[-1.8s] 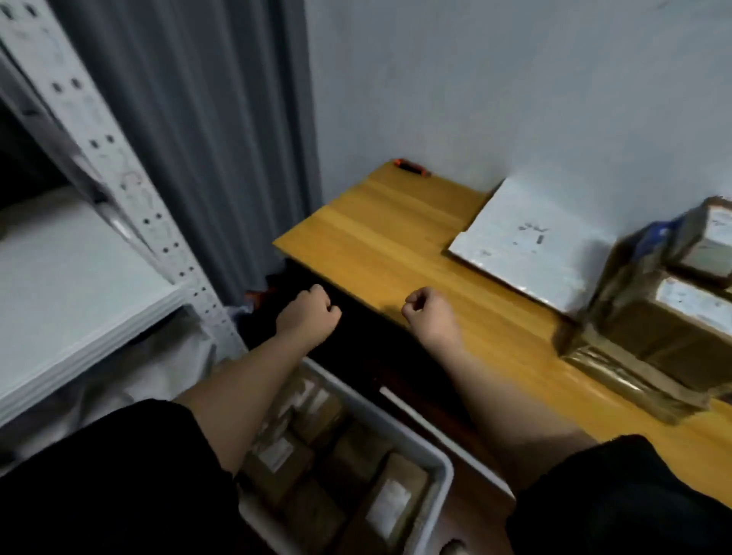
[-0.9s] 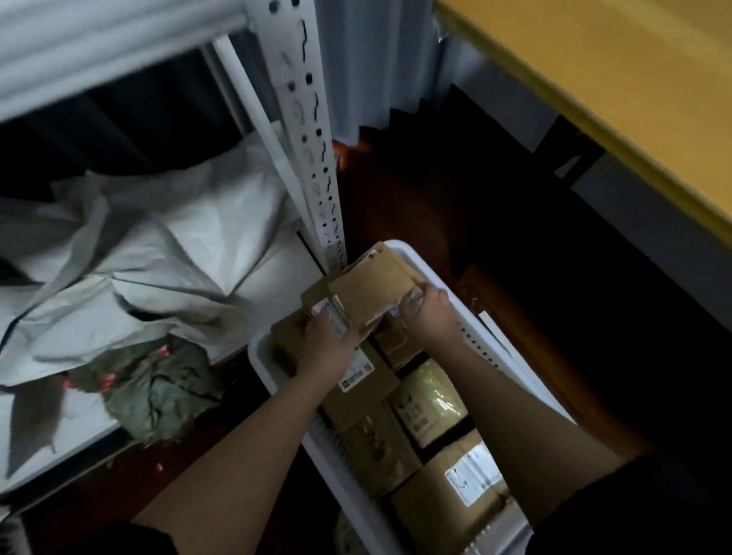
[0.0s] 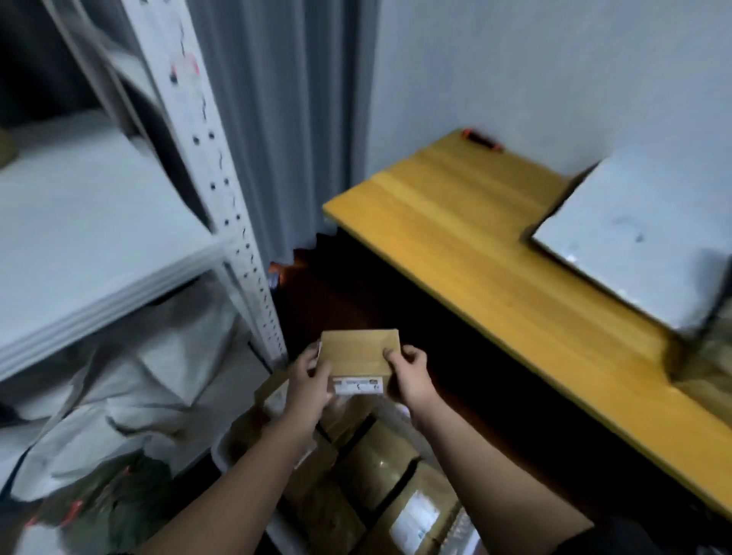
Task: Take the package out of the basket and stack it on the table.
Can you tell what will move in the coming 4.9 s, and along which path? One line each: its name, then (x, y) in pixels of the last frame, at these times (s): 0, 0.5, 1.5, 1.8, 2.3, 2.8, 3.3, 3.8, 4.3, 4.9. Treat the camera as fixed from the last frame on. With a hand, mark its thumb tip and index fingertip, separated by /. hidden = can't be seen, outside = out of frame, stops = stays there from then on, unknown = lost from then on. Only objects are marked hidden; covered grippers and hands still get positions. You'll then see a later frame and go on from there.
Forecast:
small brown box with side label: (359, 359) (600, 252) outside outside outside outside stops
small labeled box with red-striped tape: (274, 395) (274, 395) (274, 395) (274, 395) (274, 395) (274, 395) (274, 395) (274, 395) (274, 395) (289, 395)
left hand: (329, 358)/(323, 347) (577, 212)/(556, 204) outside outside outside outside (576, 165)/(539, 160) (320, 355)/(302, 344) (293, 409)/(279, 406) (267, 394)/(265, 394)
right hand: (385, 351)/(397, 353) (699, 232)/(678, 259) outside outside outside outside (719, 164)/(711, 176) (382, 346)/(386, 347) (313, 406)/(311, 407) (307, 397)/(311, 403)

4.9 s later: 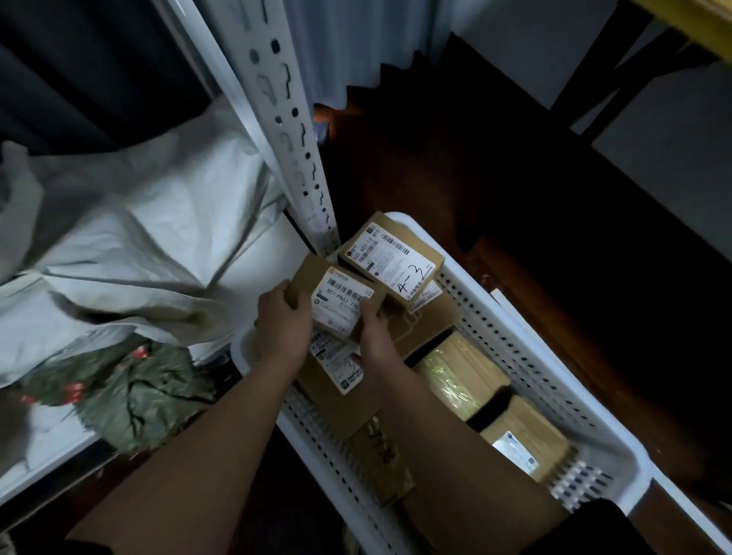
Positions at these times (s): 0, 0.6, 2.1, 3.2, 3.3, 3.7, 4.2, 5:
small box marked 4-3: (391, 259) (391, 259) (391, 259) (391, 259) (391, 259) (391, 259) (384, 262) (408, 291)
left hand: (302, 289)/(300, 287) (430, 255)/(440, 269) unknown
right hand: (365, 301)/(369, 307) (703, 319)/(644, 313) unknown

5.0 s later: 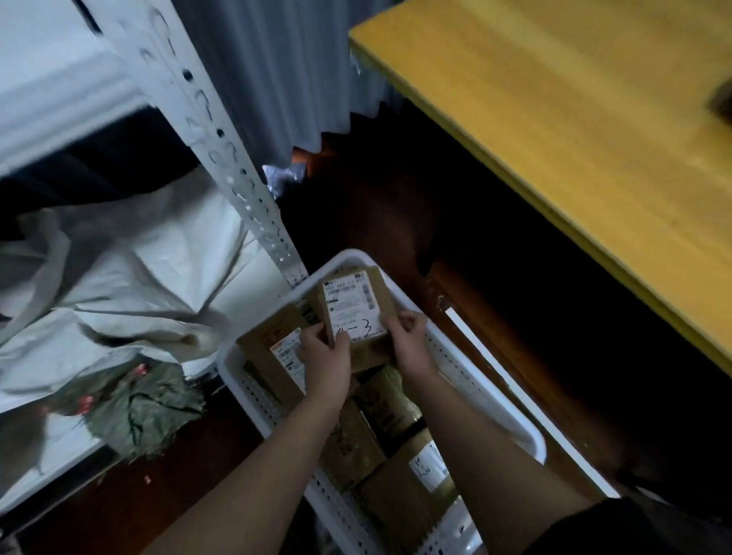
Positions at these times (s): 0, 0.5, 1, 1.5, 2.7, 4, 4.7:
small box marked 4-3: (357, 315) (468, 250) hidden hidden hidden hidden hidden
left hand: (341, 328)/(329, 322) (448, 250)/(404, 232) unknown
right hand: (381, 313)/(394, 316) (571, 271)/(526, 255) unknown

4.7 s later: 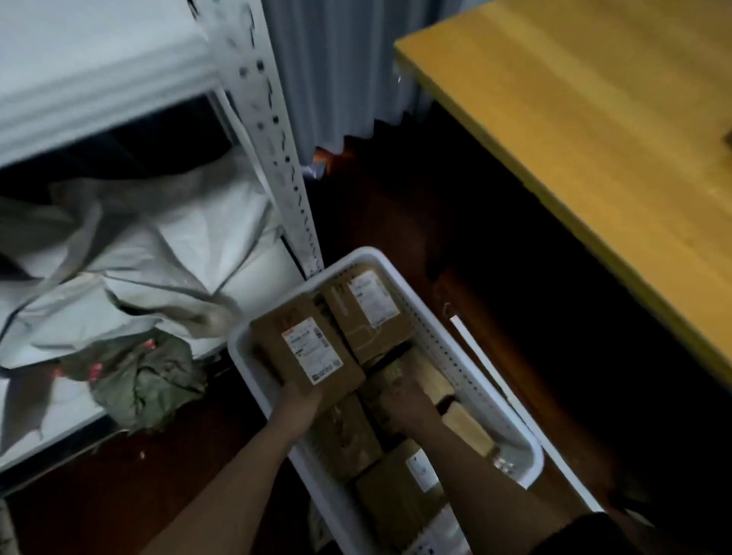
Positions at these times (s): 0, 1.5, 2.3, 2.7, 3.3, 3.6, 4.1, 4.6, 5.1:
long cardboard box with red stamp: (307, 352) (473, 293) hidden hidden hidden outside outside hidden hidden
left hand: (330, 375)/(326, 366) (437, 402)/(400, 343) unknown
right hand: (376, 390)/(382, 389) (578, 395)/(557, 361) unknown

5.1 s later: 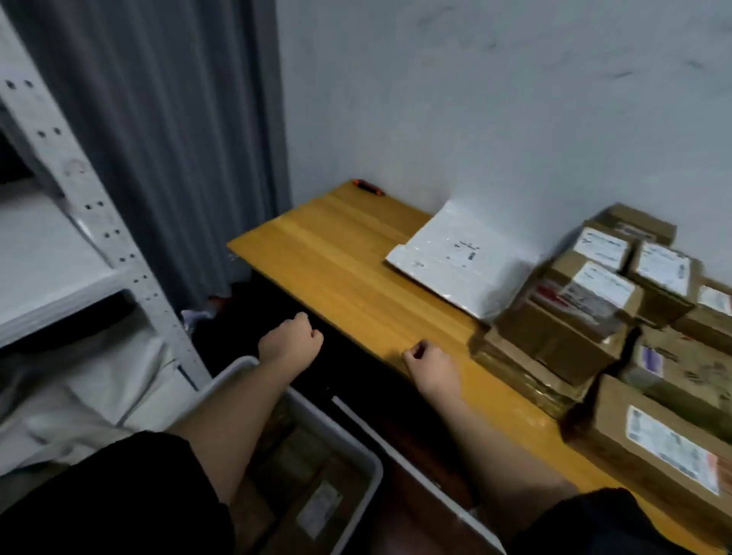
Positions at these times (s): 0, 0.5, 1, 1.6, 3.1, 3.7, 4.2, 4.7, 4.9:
cardboard box with white bottle drawing: hidden (235, 397) (235, 397) (241, 403) (388, 286) (671, 284) outside (705, 179) (692, 183)
left hand: (314, 325)/(305, 333) (163, 413)/(155, 428) (219, 429)/(210, 433) (232, 424)/(225, 431) (334, 239)/(320, 236) (593, 246)/(560, 255) (672, 188)/(656, 203) (656, 157)/(641, 170) (644, 164)/(637, 176)
right hand: (410, 350)/(411, 359) (253, 403)/(260, 411) (254, 422)/(264, 411) (264, 408)/(276, 401) (450, 292)/(461, 300) outside outside outside outside

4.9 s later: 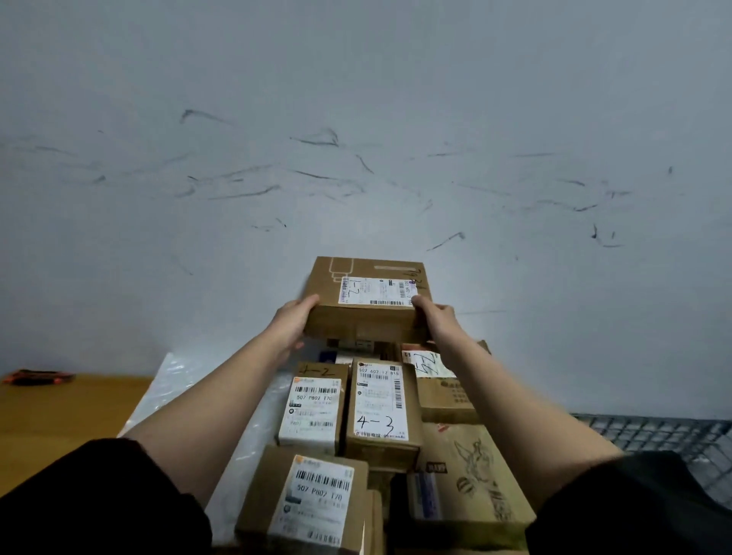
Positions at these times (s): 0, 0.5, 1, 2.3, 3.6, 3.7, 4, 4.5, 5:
cardboard box with white bottle drawing: (368, 296) (362, 307) (363, 307) (398, 382) hidden hidden hidden hidden hidden
left hand: (317, 293)/(320, 303) (317, 302)/(316, 310) (315, 298)/(312, 312) outside outside outside outside outside unknown
right hand: (413, 296)/(426, 310) (401, 310)/(412, 323) (408, 298)/(405, 320) outside outside outside unknown

